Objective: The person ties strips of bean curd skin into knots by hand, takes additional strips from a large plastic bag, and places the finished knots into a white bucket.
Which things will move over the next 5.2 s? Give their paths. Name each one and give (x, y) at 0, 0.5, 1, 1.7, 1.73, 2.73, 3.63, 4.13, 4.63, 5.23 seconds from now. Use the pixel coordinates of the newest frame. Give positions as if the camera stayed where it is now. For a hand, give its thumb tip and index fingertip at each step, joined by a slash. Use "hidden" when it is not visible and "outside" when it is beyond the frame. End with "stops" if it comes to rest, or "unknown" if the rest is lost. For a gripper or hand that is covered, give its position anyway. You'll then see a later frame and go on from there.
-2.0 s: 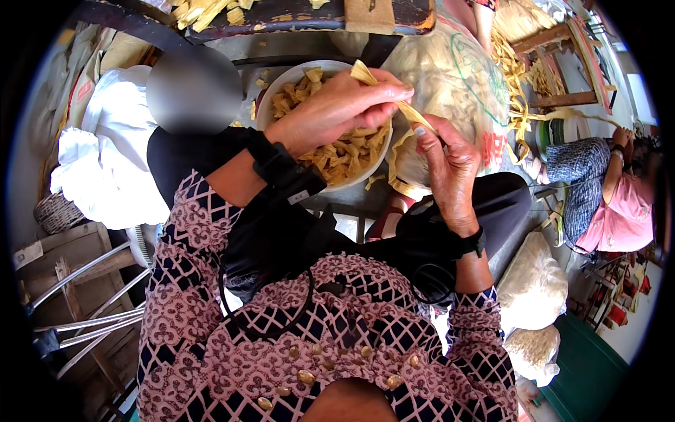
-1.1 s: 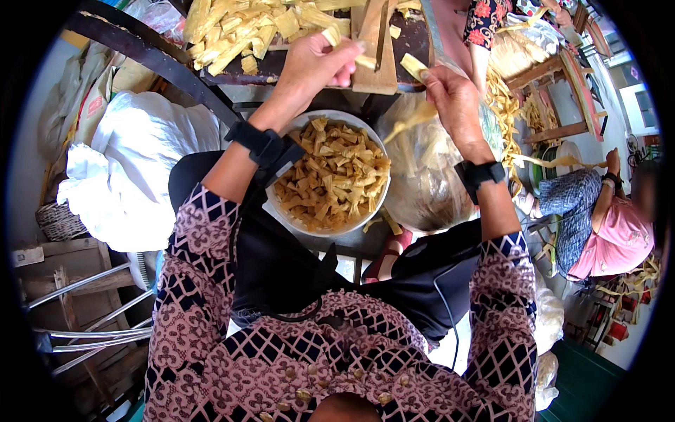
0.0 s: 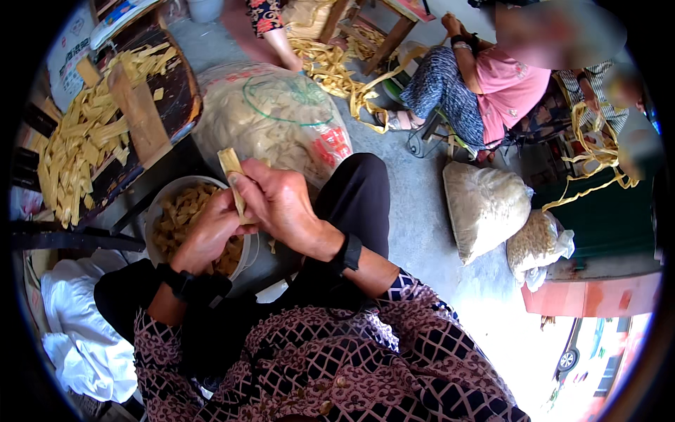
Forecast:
long yellow bean curd skin strip: (233, 177) (235, 215) (233, 194) (232, 179) (229, 180) (210, 194) (199, 137) (208, 139) (246, 180) (246, 191)
bean curd skin knot: hidden hidden hidden hidden hidden (167, 190) (123, 139) hidden hidden hidden
left hand: (252, 201)/(256, 198) (217, 204)/(238, 186) (224, 202)/(230, 190) (235, 190)/(226, 191) (233, 190)/(223, 192) (197, 187)/(206, 190) (132, 131)/(136, 133) (204, 159)/(235, 173) (247, 178)/(249, 184) (229, 197)/(242, 174)
right hand: (237, 181)/(241, 189) (238, 196)/(233, 210) (237, 200)/(235, 197) (242, 177)/(231, 177) (241, 177)/(229, 177) (222, 198)/(218, 200) (187, 106)/(186, 107) (213, 125)/(204, 132) (247, 190)/(236, 193) (255, 180)/(254, 192)

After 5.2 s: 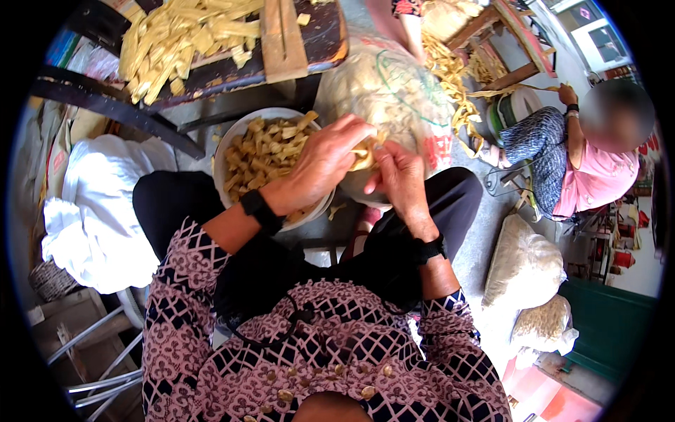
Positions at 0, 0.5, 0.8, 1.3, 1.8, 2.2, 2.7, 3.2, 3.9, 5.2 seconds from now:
long yellow bean curd skin strip: (365, 154) (349, 160) (353, 151) (351, 141) (341, 144) (340, 150) (337, 153) (329, 82) (345, 93) (319, 150)
bean curd skin knot: hidden hidden hidden hidden hidden hidden (306, 128) (283, 67) (270, 78) hidden
left hand: (347, 151)/(373, 137) (346, 158)/(348, 154) (350, 161)/(356, 147) (347, 148)/(341, 144) (338, 129)/(328, 144) (319, 117)/(304, 145) (329, 142)/(330, 145) (300, 72)/(304, 70) (266, 50)/(292, 79) (321, 116)/(324, 137)
right hand: (377, 148)/(369, 158) (352, 163)/(354, 157) (361, 154)/(356, 145) (359, 147)/(349, 140) (337, 151)/(343, 136) (361, 170)/(357, 164) (345, 166)/(343, 159) (348, 92)/(341, 81) (359, 69)/(351, 73) (325, 101)/(326, 120)

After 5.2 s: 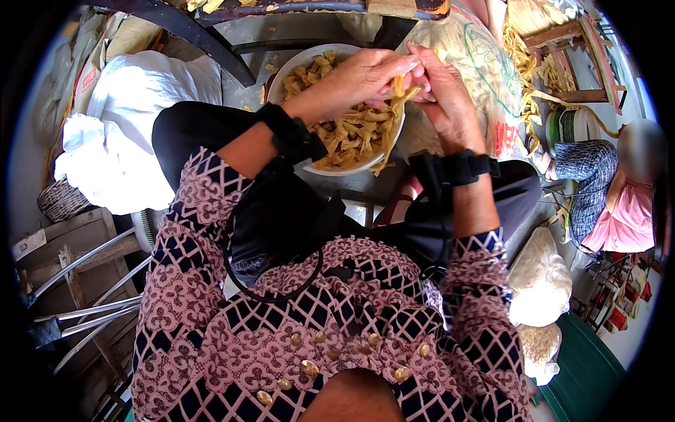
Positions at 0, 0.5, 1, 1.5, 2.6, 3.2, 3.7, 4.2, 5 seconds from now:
long yellow bean curd skin strip: (401, 97) (459, 81) (471, 105) (435, 127) (430, 94) (421, 110) (417, 100) (435, 110) (416, 113)
left hand: (413, 62)/(408, 86) (433, 80)/(429, 127) (462, 121)/(461, 134) (432, 99)/(458, 98) (427, 94)/(434, 83) (415, 99)/(416, 100) (420, 111)/(410, 101) (422, 73)/(385, 97) (419, 95)/(413, 99)
right hand: (419, 48)/(416, 68) (487, 62)/(468, 51) (475, 103)/(461, 107) (452, 108)/(437, 122) (442, 104)/(436, 91) (434, 124)/(423, 109) (432, 103)/(417, 101) (443, 135)/(436, 130) (420, 126)/(416, 134)

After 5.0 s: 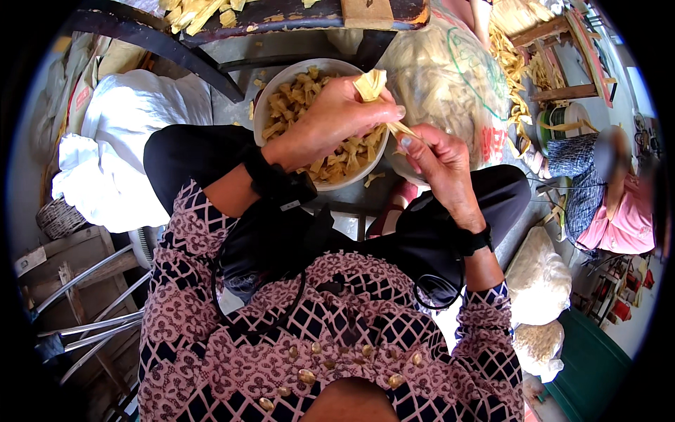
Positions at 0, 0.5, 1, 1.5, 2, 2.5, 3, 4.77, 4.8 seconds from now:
long yellow bean curd skin strip: (399, 128) (402, 27) (411, 1) (431, 79) (434, 115) (426, 134) (412, 122) (404, 123) (402, 121)
bean curd skin knot: (371, 88) (338, 2) outside hidden hidden hidden hidden hidden hidden
left hand: (400, 110)/(395, 114) (375, 10)/(376, 11) outside (396, 79)/(374, 102) (432, 145)/(430, 158) (412, 127)/(437, 118) (404, 124)/(412, 118) (401, 126)/(392, 123) (401, 126)/(392, 123)
right hand: (403, 141)/(400, 148) (419, 45)/(416, 33) (422, 9)/(422, 9) (468, 44)/(449, 43) (432, 128)/(423, 119) (435, 128)/(419, 135) (413, 129)/(411, 122) (417, 126)/(406, 119) (417, 124)/(405, 118)

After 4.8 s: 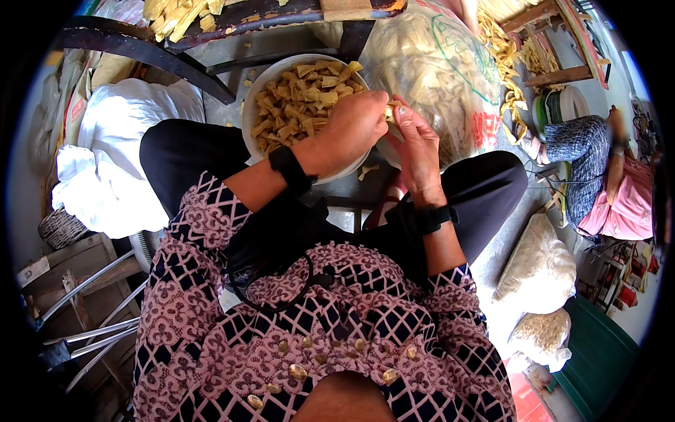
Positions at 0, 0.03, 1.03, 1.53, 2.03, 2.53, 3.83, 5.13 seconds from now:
long yellow bean curd skin strip: (389, 112) (387, 110) (386, 113) (380, 118) (371, 117) (370, 113) (377, 118) (364, 11)
left hand: (386, 115)/(377, 113) (387, 115)/(377, 113) (368, 79)/(333, 104) (380, 107)/(382, 113) (360, 79)/(345, 92) (372, 93)/(360, 111) (376, 120)/(381, 126) (329, 6)/(336, 23)
right hand: (403, 114)/(392, 109) (402, 112)/(391, 108) (411, 145)/(404, 138) (397, 133)/(387, 128) (387, 135)/(373, 146) (384, 121)/(369, 130) (385, 111)/(386, 108) (391, 19)/(391, 10)

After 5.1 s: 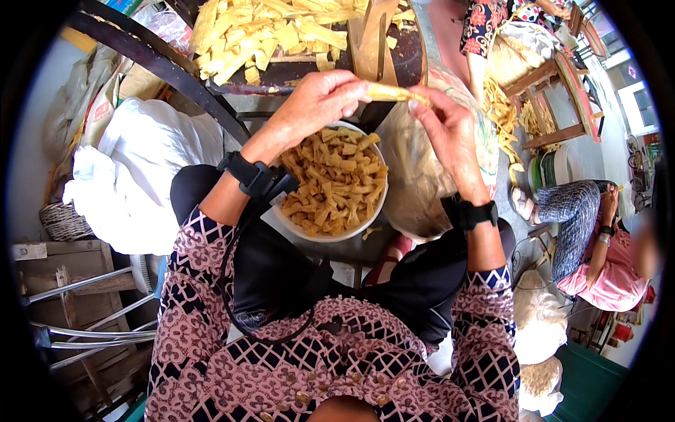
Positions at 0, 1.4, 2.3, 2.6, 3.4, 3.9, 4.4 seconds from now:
long yellow bean curd skin strip: (390, 94) (362, 150) (364, 148) (370, 139) (390, 145) (354, 182) (349, 182)
left hand: (363, 88)/(366, 103) (314, 49)/(340, 63) (372, 159)/(374, 140) (379, 147)/(378, 136) (388, 152)/(396, 150) (353, 184)/(354, 173) (350, 189)/(346, 187)
right hand: (411, 104)/(412, 93) (374, 140)/(354, 148) (374, 140)/(366, 156) (392, 143)/(376, 159) (402, 138)/(405, 163) (365, 170)/(357, 181) (357, 172)/(354, 183)

